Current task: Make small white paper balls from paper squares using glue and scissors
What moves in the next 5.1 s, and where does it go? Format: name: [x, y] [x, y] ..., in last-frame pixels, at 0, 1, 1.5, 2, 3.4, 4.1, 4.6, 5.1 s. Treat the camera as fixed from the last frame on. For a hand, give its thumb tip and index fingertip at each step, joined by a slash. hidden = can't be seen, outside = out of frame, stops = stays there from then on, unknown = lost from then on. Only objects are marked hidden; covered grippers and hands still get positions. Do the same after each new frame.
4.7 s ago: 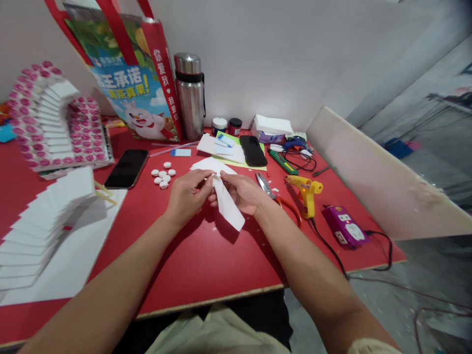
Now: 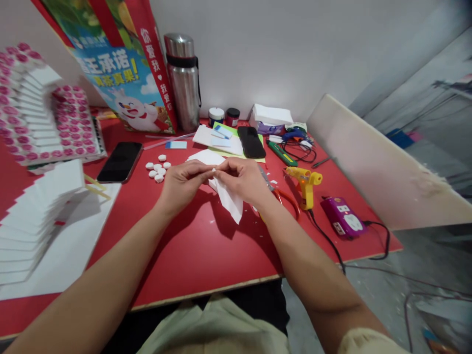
white paper square, twisted at one end: [229, 199] [232, 188] [230, 191] [229, 190] [221, 201] [229, 197] [231, 186] [228, 194]
left hand: [216, 173]/[218, 171] [213, 167]/[211, 164] [211, 167]/[209, 163] [213, 169]/[211, 165] [212, 169]/[216, 165] [217, 170]/[219, 166] [214, 170]/[217, 170] [215, 171]/[215, 170]
right hand: [214, 172]/[217, 178] [210, 167]/[209, 174] [211, 167]/[211, 168] [213, 160]/[218, 167] [212, 168]/[216, 177] [214, 169]/[219, 176] [211, 165]/[221, 171] [215, 170]/[219, 176]

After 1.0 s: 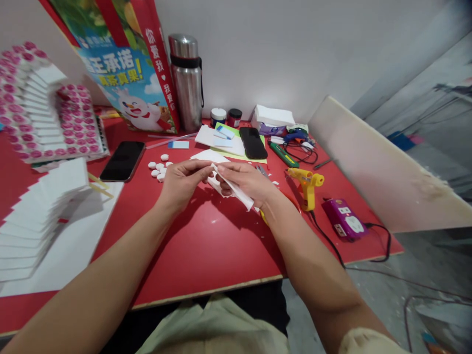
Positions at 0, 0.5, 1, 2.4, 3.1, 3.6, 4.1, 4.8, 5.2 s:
white paper square, twisted at one end: [235, 189] [232, 191] [232, 191] [223, 201] [232, 197] [233, 186] [230, 195] [236, 191] [233, 191]
left hand: [216, 168]/[214, 164] [214, 168]/[212, 164] [216, 169]/[214, 165] [215, 170]/[219, 165] [220, 171]/[222, 166] [217, 170]/[219, 171] [217, 171]/[217, 170] [223, 174]/[221, 173] [221, 172]/[221, 171]
right hand: [213, 167]/[212, 174] [214, 168]/[213, 168] [216, 160]/[221, 167] [215, 169]/[219, 178] [217, 169]/[221, 176] [214, 165]/[223, 171] [217, 170]/[222, 176] stops

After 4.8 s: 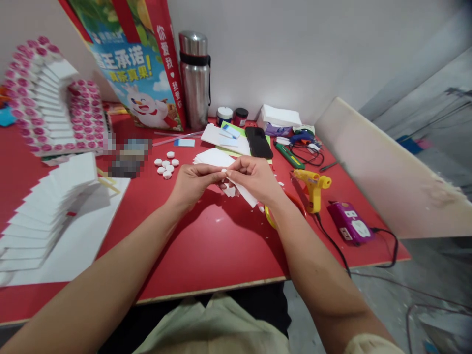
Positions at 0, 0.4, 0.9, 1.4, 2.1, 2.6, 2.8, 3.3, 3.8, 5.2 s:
white paper square, twisted at one end: [243, 191] [239, 190] [238, 184] [238, 191] [240, 191] [235, 194] [236, 191] [238, 193] [239, 193] [228, 184]
left hand: [230, 173]/[227, 172] [228, 171]/[227, 170] [224, 168]/[223, 167] [221, 169]/[224, 168] [223, 166]/[225, 168] [222, 165]/[224, 166] [222, 167]/[226, 163] [225, 169]/[229, 163] [226, 169]/[229, 164] [223, 164]/[223, 161]
right hand: [224, 173]/[230, 176] [222, 171]/[228, 175] [221, 170]/[228, 170] [223, 170]/[227, 178] [224, 171]/[228, 179] [225, 167]/[226, 175] [222, 166]/[226, 173] [227, 165]/[229, 170] [225, 169]/[227, 177] [225, 166]/[238, 186]

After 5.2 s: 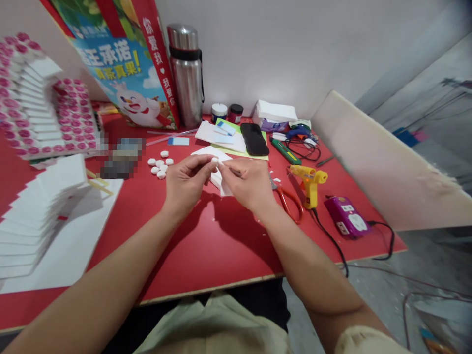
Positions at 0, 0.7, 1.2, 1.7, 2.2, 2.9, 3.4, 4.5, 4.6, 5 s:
white paper square, twisted at one end: [223, 182] [225, 182] [232, 176] [234, 178] [226, 174] [219, 172] [220, 169] [228, 172] stops
left hand: [216, 162]/[217, 159] [220, 165]/[219, 162] [218, 162]/[219, 160] [219, 164]/[221, 161] [220, 163]/[219, 162] [216, 165]/[221, 156] [224, 168]/[224, 163] [218, 166]/[218, 166] stops
right hand: [219, 163]/[233, 183] [220, 166]/[223, 184] [224, 151]/[217, 170] [223, 157]/[216, 168] [215, 167]/[217, 172] [219, 167]/[220, 177] [223, 168]/[226, 181] [219, 161]/[220, 170] [217, 165]/[216, 170] [221, 168]/[220, 159]

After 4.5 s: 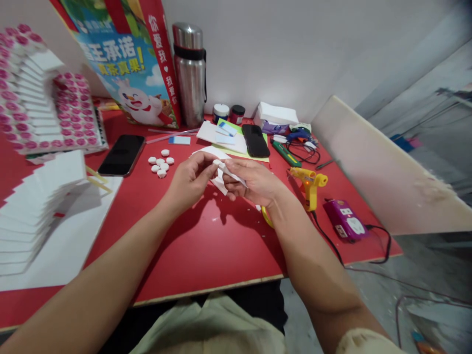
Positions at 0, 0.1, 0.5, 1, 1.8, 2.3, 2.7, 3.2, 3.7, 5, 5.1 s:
right hand: [221, 161]/[222, 170] [220, 165]/[218, 170] [223, 169]/[222, 159] [215, 182]/[221, 154] [226, 171]/[212, 166] [243, 151]/[236, 155] [226, 166]/[219, 171] [221, 166]/[216, 167] [221, 167]/[225, 180] [227, 156]/[233, 181] [237, 149]/[229, 168]

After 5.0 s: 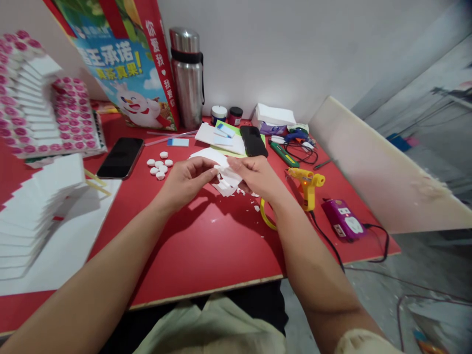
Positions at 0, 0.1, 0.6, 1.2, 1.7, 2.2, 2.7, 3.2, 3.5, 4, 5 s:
white paper square, twisted at one end: [229, 174] [228, 172] [227, 172] [235, 183] [235, 180] [233, 181] [221, 172] [220, 168] [222, 169] [223, 170] [229, 173]
left hand: [223, 171]/[221, 170] [219, 166]/[217, 167] [218, 166]/[215, 165] [222, 176]/[225, 170] [220, 173]/[223, 168] [222, 173]/[223, 171] [220, 168]/[217, 166] [219, 168]/[219, 162] [221, 169]/[220, 168] [224, 169]/[224, 164] [217, 164]/[221, 160]
right hand: [225, 158]/[231, 182] [234, 151]/[227, 170] [224, 172]/[226, 175] [226, 166]/[214, 180] [223, 167]/[220, 174] [221, 171]/[221, 177] [220, 167]/[221, 176] [218, 165]/[216, 176] [220, 167]/[220, 178] [222, 165]/[224, 180] [226, 156]/[217, 165]

